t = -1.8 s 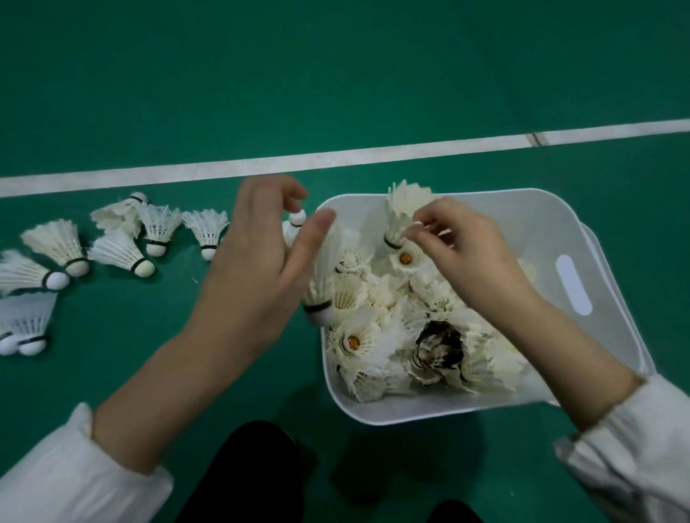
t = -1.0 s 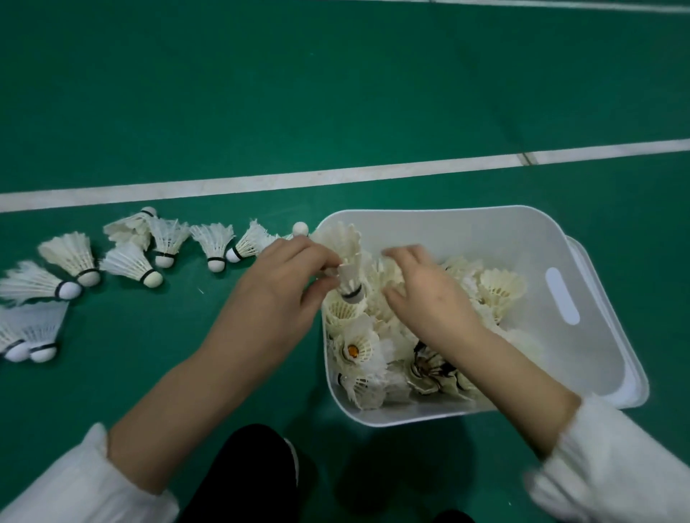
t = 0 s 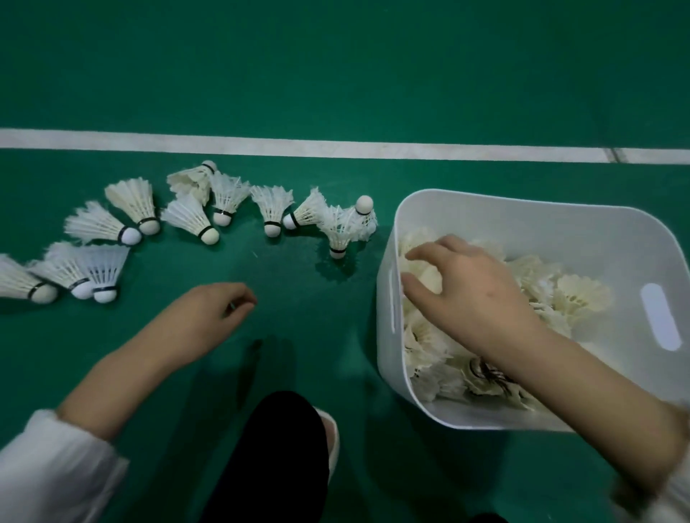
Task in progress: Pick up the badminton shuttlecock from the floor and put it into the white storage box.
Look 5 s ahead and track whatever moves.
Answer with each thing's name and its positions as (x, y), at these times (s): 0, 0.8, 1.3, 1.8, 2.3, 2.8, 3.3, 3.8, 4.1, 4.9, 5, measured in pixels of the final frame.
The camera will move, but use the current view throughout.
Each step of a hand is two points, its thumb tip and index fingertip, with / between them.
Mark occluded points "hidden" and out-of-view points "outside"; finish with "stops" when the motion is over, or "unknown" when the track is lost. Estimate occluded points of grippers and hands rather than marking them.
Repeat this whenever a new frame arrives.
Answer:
translucent nylon shuttlecock: (103, 270) (104, 284) (191, 333) (198, 329) (196, 331) (192, 260) (524, 309) (499, 306) (496, 302) (489, 314) (488, 316)
white feather shuttlecock: (64, 271) (64, 271) (94, 321) (123, 370) (18, 342) (95, 347) hidden hidden hidden (423, 354) (414, 319)
cream feather shuttlecock: (24, 280) (24, 280) (24, 280) (24, 280) (24, 280) (106, 242) (446, 302) (447, 281) (457, 298) (508, 330) (501, 361)
left hand: (253, 302)/(258, 299) (120, 277)/(110, 263) (64, 321)/(23, 301) (98, 392)/(91, 339) outside (61, 262)/(74, 255) (478, 299)/(472, 292) (479, 320)/(475, 316) (492, 318)/(479, 312) (538, 322)/(494, 278) (502, 300)/(468, 269)
right hand: (402, 270)/(405, 254) (185, 314)/(181, 299) (214, 335)/(216, 339) (208, 342)/(215, 347) (204, 345)/(210, 348) (206, 281)/(216, 284) (536, 321)/(542, 332) (505, 312)/(497, 322) (501, 304)/(496, 319) (525, 325)/(537, 344) (505, 355)/(519, 382)

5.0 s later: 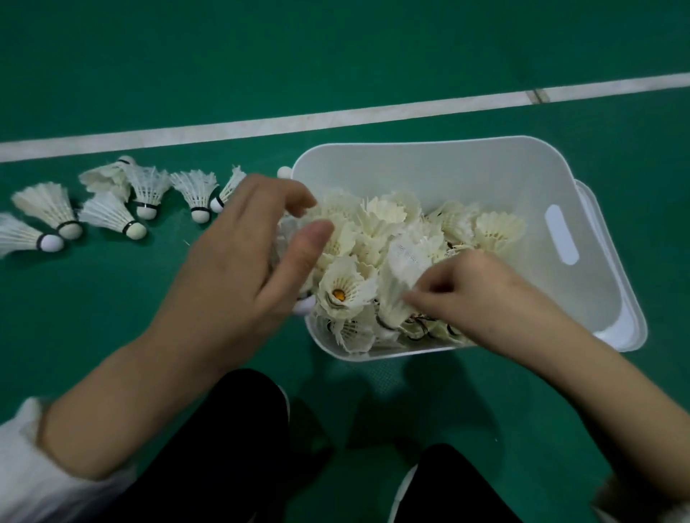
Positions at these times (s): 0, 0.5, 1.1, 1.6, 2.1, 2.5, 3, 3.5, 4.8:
white feather shuttlecock: (293, 264) (318, 223) (380, 246) (381, 299) (379, 317) stops
cream feather shuttlecock: (399, 295) (365, 321) (369, 326) (369, 326) hidden hidden hidden hidden hidden
white feather shuttlecock: (196, 193) (196, 193) (196, 193) (196, 193) (196, 193) (196, 193) (211, 208) (211, 290) (322, 315)
white feather shuttlecock: (229, 188) (229, 188) (229, 188) (229, 188) (229, 188) (229, 188) (229, 188) (244, 210) (398, 225)
frayed white shuttlecock: (263, 203) (263, 203) (263, 203) (263, 203) (263, 203) (263, 203) (269, 224) (276, 239) (485, 219)
left hand: (326, 220)/(320, 203) (314, 258)/(322, 247) (379, 267)/(379, 256) (263, 262)/(263, 263) (227, 278)/(232, 280) (204, 196)/(204, 164) (196, 207)/(191, 198) (229, 237)/(256, 201) (397, 222)/(391, 222)
right hand: (397, 288)/(414, 311) (370, 341)/(382, 350) (378, 274)/(367, 256) (398, 314)/(403, 329) (418, 306)/(384, 322) (219, 210)/(217, 203) (265, 245)/(265, 233) (264, 258)/(267, 249) (507, 223)/(499, 228)

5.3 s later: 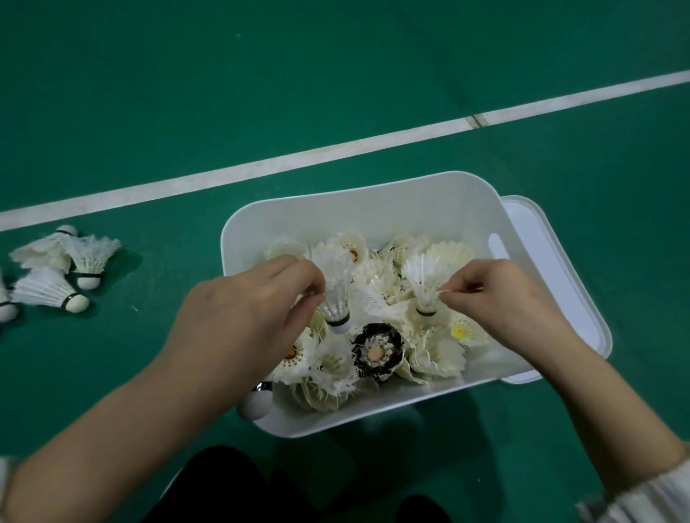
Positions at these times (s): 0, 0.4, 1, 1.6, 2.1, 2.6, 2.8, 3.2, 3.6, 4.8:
white feather shuttlecock: (257, 399) (257, 399) (273, 396) (263, 370) (294, 269) (340, 270) (383, 259) (368, 294) hidden hidden
white feather shuttlecock: (334, 287) (327, 291) (315, 320) (378, 250) (375, 264) hidden hidden hidden hidden hidden
frayed white shuttlecock: (426, 281) (422, 300) hidden hidden hidden hidden hidden hidden hidden hidden
frayed white shuttlecock: (204, 239) (204, 239) (204, 239) (204, 239) (204, 239) (204, 239) (204, 239) (204, 239) (204, 239) (240, 173)
white feather shuttlecock: (50, 290) (50, 290) (50, 290) (50, 290) (50, 290) (50, 290) (50, 290) (50, 290) (54, 289) (292, 237)
left hand: (323, 297)/(319, 295) (315, 303)/(312, 301) (325, 302)/(323, 293) (281, 326)/(270, 325) (281, 291)/(281, 293) (320, 265)/(328, 245) (222, 252)/(234, 227) (146, 310)/(152, 305) (33, 298)/outside (277, 235)/(285, 209)
right hand: (439, 293)/(442, 301) (416, 327)/(412, 321) (319, 312)/(305, 291) (386, 257)/(380, 259) (380, 270)/(374, 263) (337, 268)/(337, 263) (380, 267)/(387, 270) (341, 290)/(345, 265) (68, 280)/(77, 277) (260, 175)/(262, 179)

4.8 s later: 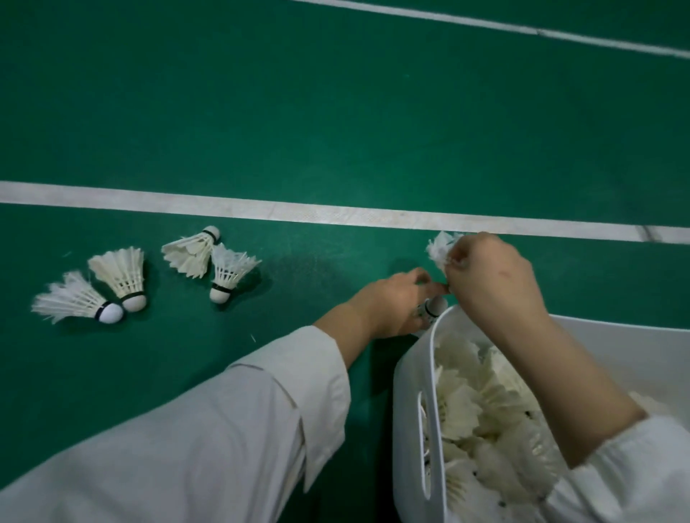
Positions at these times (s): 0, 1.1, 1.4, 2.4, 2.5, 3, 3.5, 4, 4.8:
frayed white shuttlecock: (444, 252) (316, 370) (327, 366) outside outside outside outside outside outside
white feather shuttlecock: (429, 311) (229, 345) (206, 360) (475, 471) (536, 521) outside outside outside (586, 440)
frayed white shuttlecock: (230, 272) (230, 272) (236, 264) (591, 353) (649, 441) (652, 507) outside outside (676, 430)
left hand: (431, 314)/(444, 285) (238, 349)/(222, 348) (244, 282)/(234, 241) (620, 358)/(596, 366) (680, 424)/(664, 440) (660, 491)/(652, 500) (673, 502)/(661, 511) outside (596, 480)/(613, 484)
right hand: (460, 258)/(453, 258) (318, 389)/(306, 382) (328, 382)/(317, 372) outside outside outside outside outside outside/(669, 431)

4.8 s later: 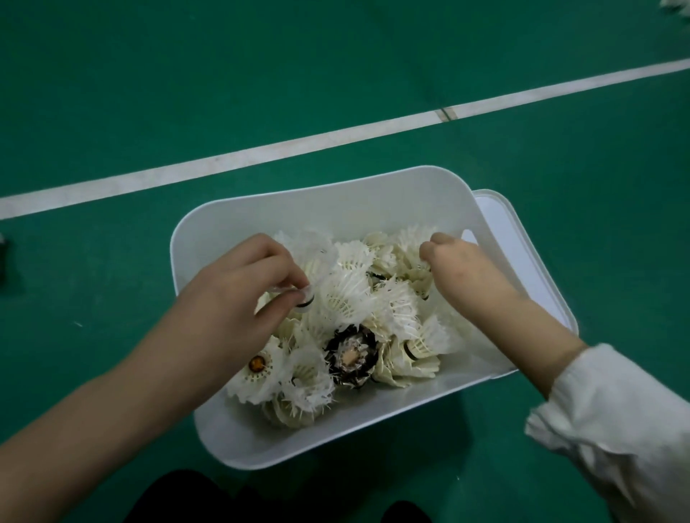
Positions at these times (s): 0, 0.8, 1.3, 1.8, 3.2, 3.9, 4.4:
white feather shuttlecock: (305, 275) (312, 317) (417, 238) hidden hidden hidden hidden
frayed white shuttlecock: (420, 250) (415, 235) stops
frayed white shuttlecock: outside outside outside outside (98, 312) (99, 300) (111, 246)
cream feather shuttlecock: outside outside outside outside outside (20, 302) (18, 320)
left hand: (303, 298)/(310, 295) (316, 296)/(322, 285) (240, 271)/(241, 264) outside outside outside outside
right hand: (454, 260)/(429, 255) (333, 311)/(331, 304) (423, 249)/(424, 244) outside outside/(8, 337) (26, 314)/(39, 315) (59, 251)/(62, 251)

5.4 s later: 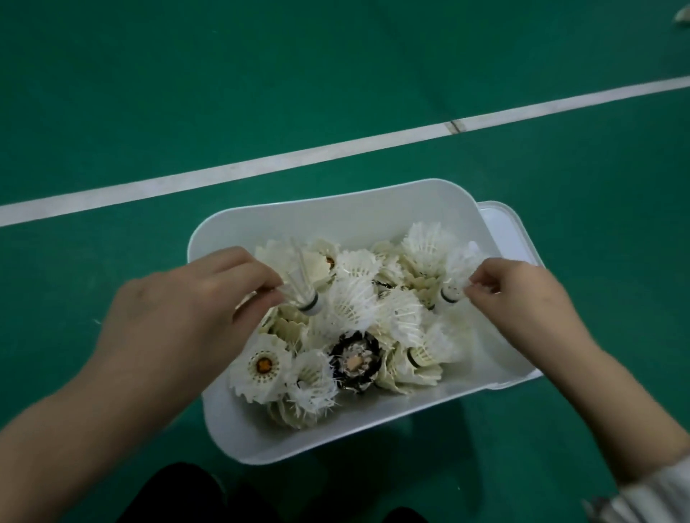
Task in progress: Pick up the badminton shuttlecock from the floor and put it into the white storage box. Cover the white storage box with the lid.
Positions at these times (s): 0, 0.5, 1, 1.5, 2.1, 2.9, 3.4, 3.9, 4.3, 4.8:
white storage box: (361, 318) (361, 318) (361, 318) (361, 318) (361, 318) (361, 318) (343, 311) (325, 296) (349, 295) (385, 352)
white box lid: (509, 243) (509, 243) (509, 243) (509, 243) (509, 243) (509, 243) (509, 243) (529, 294) (624, 122) (437, 165)
frayed white shuttlecock: (459, 274) (441, 290) hidden hidden hidden hidden hidden hidden hidden hidden
cream feather shuttlecock: hidden hidden (272, 360) (309, 287) (353, 275) (439, 287) hidden hidden hidden hidden
cream feather shuttlecock: (291, 276) (317, 277) (402, 250) (445, 275) (444, 273) hidden hidden hidden hidden hidden
left hand: (287, 289)/(282, 289) (311, 294)/(307, 296) (325, 282)/(318, 254) (311, 308)/(312, 302) (312, 301)/(317, 285) (189, 235)/(197, 225) (490, 277)/(487, 260) (511, 284)/(497, 282) (559, 234)/(538, 245) (288, 177)/(299, 198)
right hand: (473, 284)/(466, 288) (435, 279)/(425, 254) (399, 275)/(403, 276) (443, 290)/(437, 294) (366, 296)/(362, 298) (440, 269)/(439, 250) (550, 321)/(543, 303) (468, 351)/(468, 332) (655, 231)/(659, 212) (426, 242)/(420, 243)

